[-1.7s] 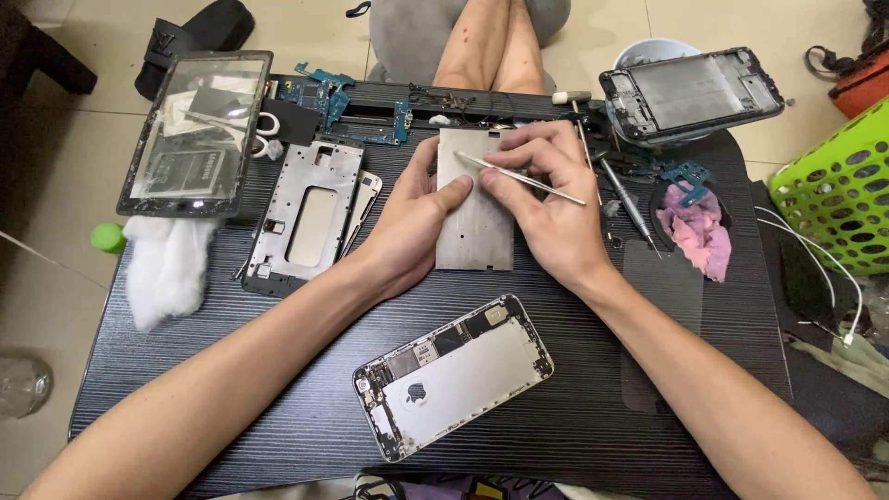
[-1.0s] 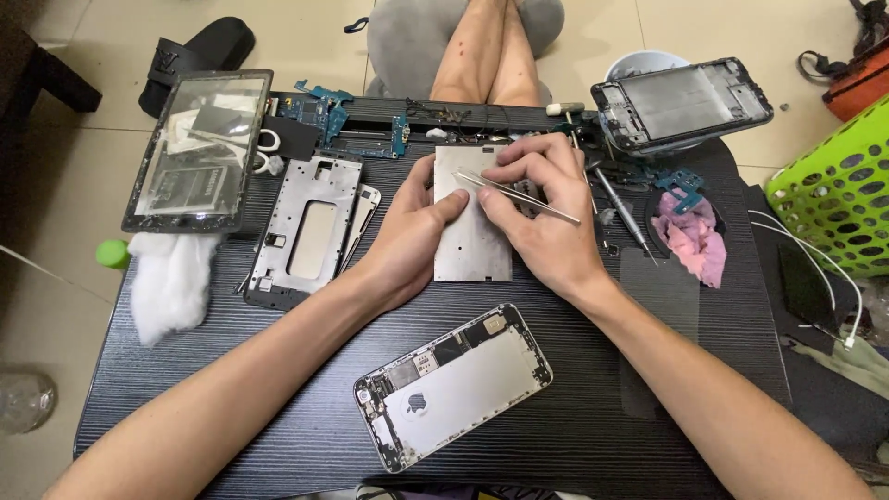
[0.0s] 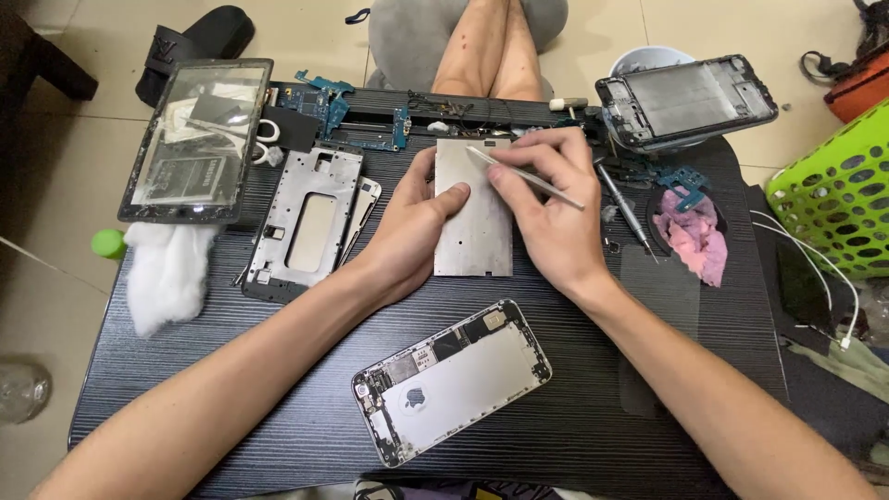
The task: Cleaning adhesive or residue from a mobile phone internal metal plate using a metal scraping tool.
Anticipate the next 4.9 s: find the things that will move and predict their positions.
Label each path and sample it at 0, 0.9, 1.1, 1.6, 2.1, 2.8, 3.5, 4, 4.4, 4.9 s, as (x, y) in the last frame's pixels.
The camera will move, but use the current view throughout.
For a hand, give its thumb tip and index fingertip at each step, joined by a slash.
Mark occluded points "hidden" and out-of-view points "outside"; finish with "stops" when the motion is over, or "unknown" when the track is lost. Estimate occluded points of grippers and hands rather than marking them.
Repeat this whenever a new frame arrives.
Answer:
metal tweezers with cotton wad: (526, 178) (522, 177) (524, 174) (521, 179) (512, 184) (509, 184) (517, 179) (512, 175) (522, 169) (523, 168)
right hand: (495, 169)/(494, 154) (492, 166)/(491, 152) (493, 162)/(494, 148) (488, 170)/(489, 154) (477, 178)/(477, 162) (477, 178)/(477, 162) (480, 175)/(483, 160) (476, 175)/(478, 156) (486, 165)/(488, 147) (488, 163)/(490, 145)

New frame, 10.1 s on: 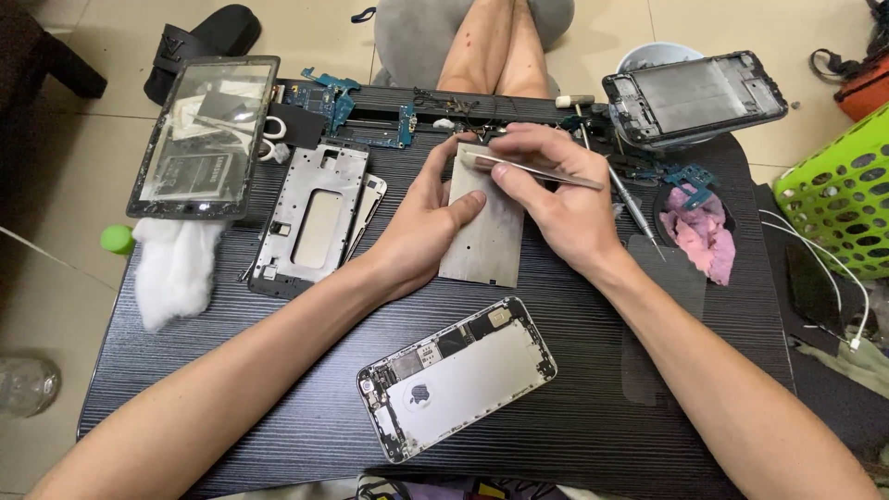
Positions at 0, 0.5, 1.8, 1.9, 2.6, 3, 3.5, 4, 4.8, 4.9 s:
right hand: (497, 170)/(496, 145) (496, 167)/(493, 153) (504, 163)/(500, 148) (499, 171)/(496, 156) (497, 171)/(494, 159) (494, 174)/(491, 158) (500, 167)/(496, 155) (500, 168)/(494, 156) (496, 168)/(492, 157) (491, 178)/(488, 163)

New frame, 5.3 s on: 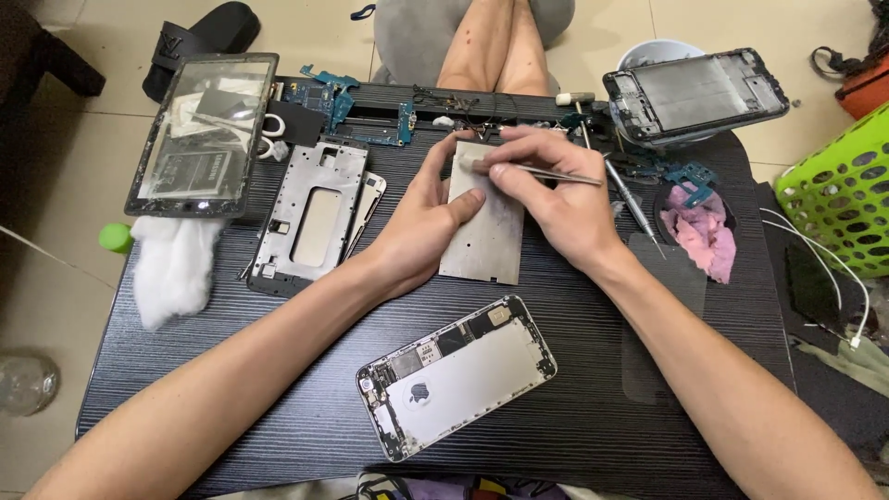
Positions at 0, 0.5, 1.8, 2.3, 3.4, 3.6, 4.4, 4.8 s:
metal tweezers with cotton wad: (532, 169) (530, 173) (529, 174) (538, 168) (541, 167) (540, 168) (528, 181) (556, 162)
left hand: (484, 191)/(470, 130) (483, 188)/(471, 127) (484, 188)/(472, 128) (483, 188)/(471, 128) (480, 189)/(468, 130) (478, 186)/(464, 127) (488, 202)/(464, 123) (476, 168)/(463, 151)
right hand: (494, 171)/(490, 156) (491, 175)/(490, 160) (492, 175)/(489, 161) (500, 167)/(496, 154) (507, 162)/(501, 147) (503, 167)/(498, 151) (489, 182)/(486, 164) (516, 153)/(514, 137)

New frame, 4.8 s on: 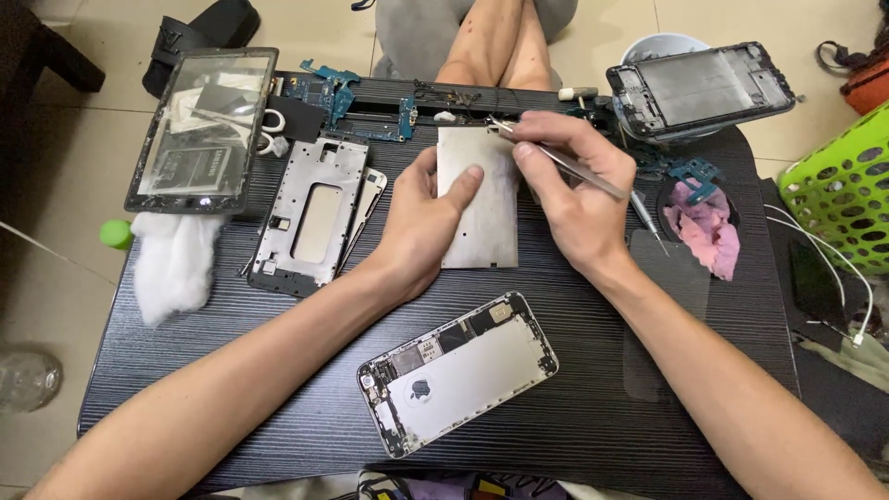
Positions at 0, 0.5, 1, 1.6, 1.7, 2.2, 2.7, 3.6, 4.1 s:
metal tweezers with cotton wad: (558, 157) (544, 168) (542, 167) (547, 164) (544, 168) (546, 164) (549, 161) stops
left hand: (478, 164)/(465, 146) (444, 140)/(477, 165) (459, 146)/(461, 141) (474, 189)/(453, 129) (473, 181)/(452, 120) (475, 182)/(436, 98) (487, 192)/(454, 123) stops
right hand: (518, 148)/(516, 132) (505, 153)/(500, 143) (504, 150)/(500, 139) (510, 152)/(509, 142) (504, 157)/(505, 146) (509, 154)/(509, 140) (515, 145)/(513, 131) (508, 150)/(508, 136) (514, 145)/(513, 131)

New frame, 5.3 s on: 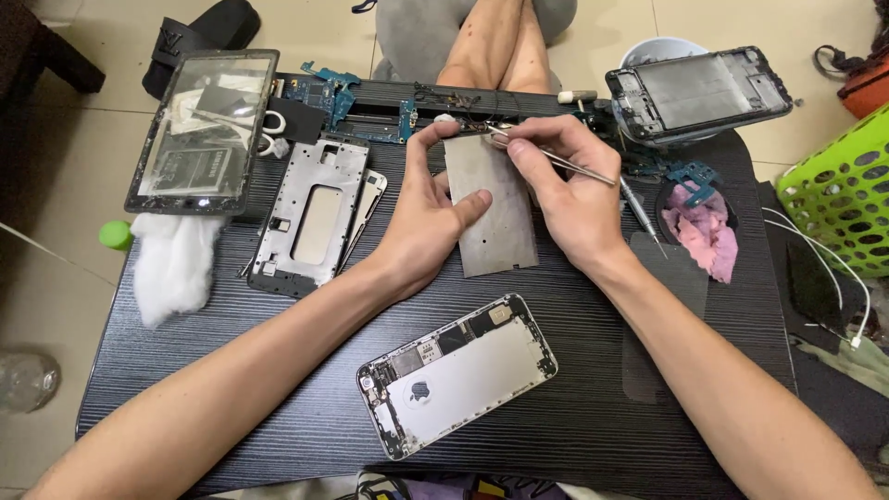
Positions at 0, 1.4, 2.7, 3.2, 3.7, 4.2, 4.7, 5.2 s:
flat silver metal plate: (490, 203) (493, 206) (493, 207) (487, 206) (478, 205) (477, 203) (473, 197) (472, 195)
left hand: (487, 195)/(456, 129) (494, 199)/(462, 128) (488, 198)/(459, 134) (481, 190)/(452, 126) (480, 179)/(443, 107) (479, 177)/(441, 125) (474, 168)/(449, 134) (469, 166)/(444, 134)

